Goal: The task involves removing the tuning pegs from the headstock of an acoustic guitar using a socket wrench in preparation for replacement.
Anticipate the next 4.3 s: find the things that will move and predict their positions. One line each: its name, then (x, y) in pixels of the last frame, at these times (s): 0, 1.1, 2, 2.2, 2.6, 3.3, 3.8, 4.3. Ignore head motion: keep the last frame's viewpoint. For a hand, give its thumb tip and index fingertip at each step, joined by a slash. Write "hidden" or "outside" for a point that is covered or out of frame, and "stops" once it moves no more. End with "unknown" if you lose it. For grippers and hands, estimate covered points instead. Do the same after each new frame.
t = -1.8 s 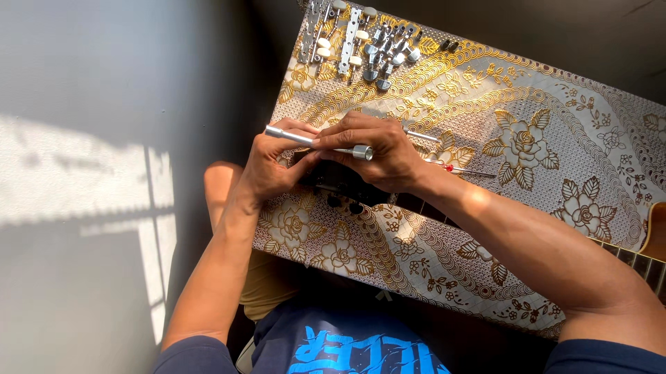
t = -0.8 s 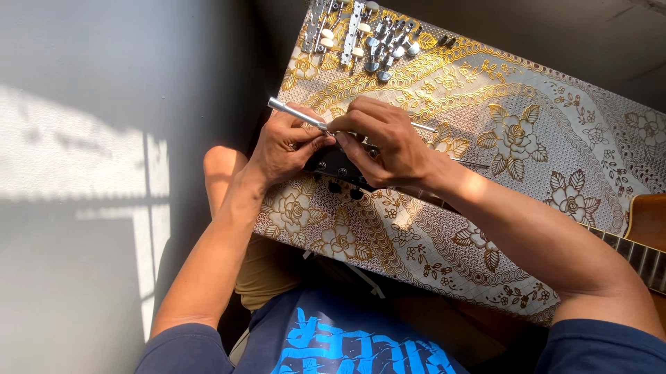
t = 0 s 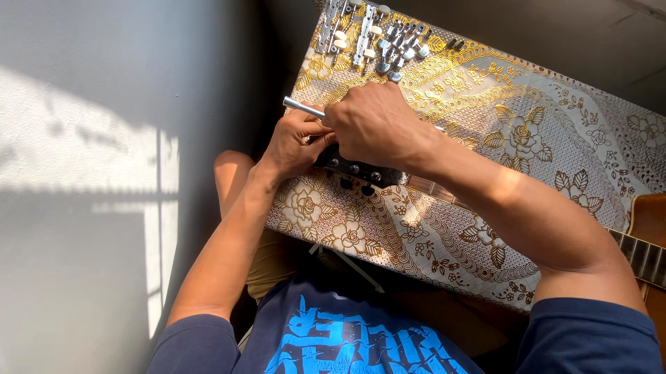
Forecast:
left hand: (339, 135)/(343, 135) (342, 133)/(346, 127) (344, 132)/(346, 130) (344, 132)/(347, 126) (344, 132)/(345, 126) (340, 132)/(337, 137) (332, 131)/(329, 140) (329, 132)/(316, 146)
right hand: (343, 136)/(358, 139) (365, 121)/(363, 127) (358, 127)/(365, 126) (358, 126)/(366, 125) (354, 126)/(365, 125) (358, 116)/(368, 131) (342, 111)/(352, 124) (343, 119)/(352, 129)

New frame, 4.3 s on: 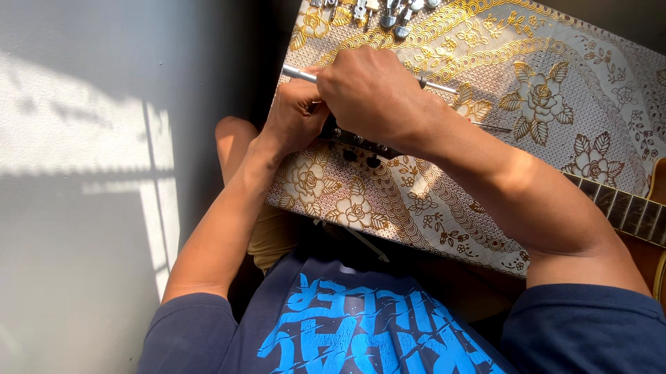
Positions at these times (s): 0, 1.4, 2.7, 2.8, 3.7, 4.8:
silver Y-shaped socket wrench: (333, 83) (335, 75) (346, 74) (346, 74) (342, 73) (334, 79)
left hand: (327, 98)/(314, 114) (330, 95)/(334, 104) (346, 96)/(343, 103) (338, 94)/(346, 104) (347, 97)/(346, 104) (355, 103)/(350, 103)
right hand: (342, 82)/(353, 94) (349, 82)/(352, 75) (330, 75)/(353, 98) (336, 77)/(356, 106) (336, 79)/(362, 98) (373, 92)/(366, 84)

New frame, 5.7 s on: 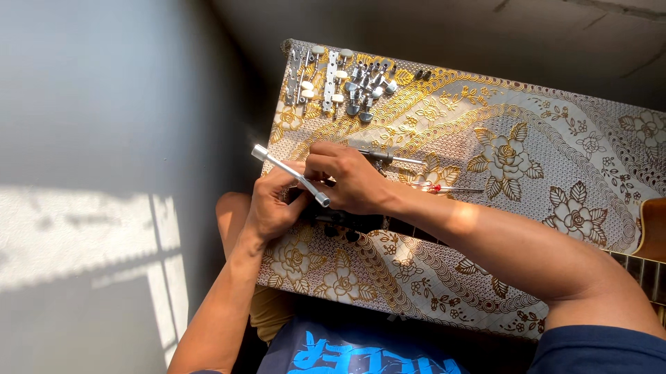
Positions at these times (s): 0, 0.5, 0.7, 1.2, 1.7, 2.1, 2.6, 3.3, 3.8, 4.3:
left hand: (321, 187)/(322, 185) (316, 186)/(315, 181) (315, 187)/(312, 187) (313, 188)/(312, 186) (318, 190)/(306, 197) (317, 193)/(310, 192) (316, 191)/(310, 187) (316, 190)/(315, 187) (319, 192)/(311, 185) (324, 191)/(320, 189)
right hand: (306, 184)/(315, 180) (306, 186)/(313, 182) (303, 190)/(308, 180) (301, 188)/(311, 183) (301, 191)/(308, 181) (298, 192)/(304, 188) (300, 195)/(302, 182) (304, 188)/(306, 186) (299, 190)/(302, 181) (305, 187)/(309, 186)

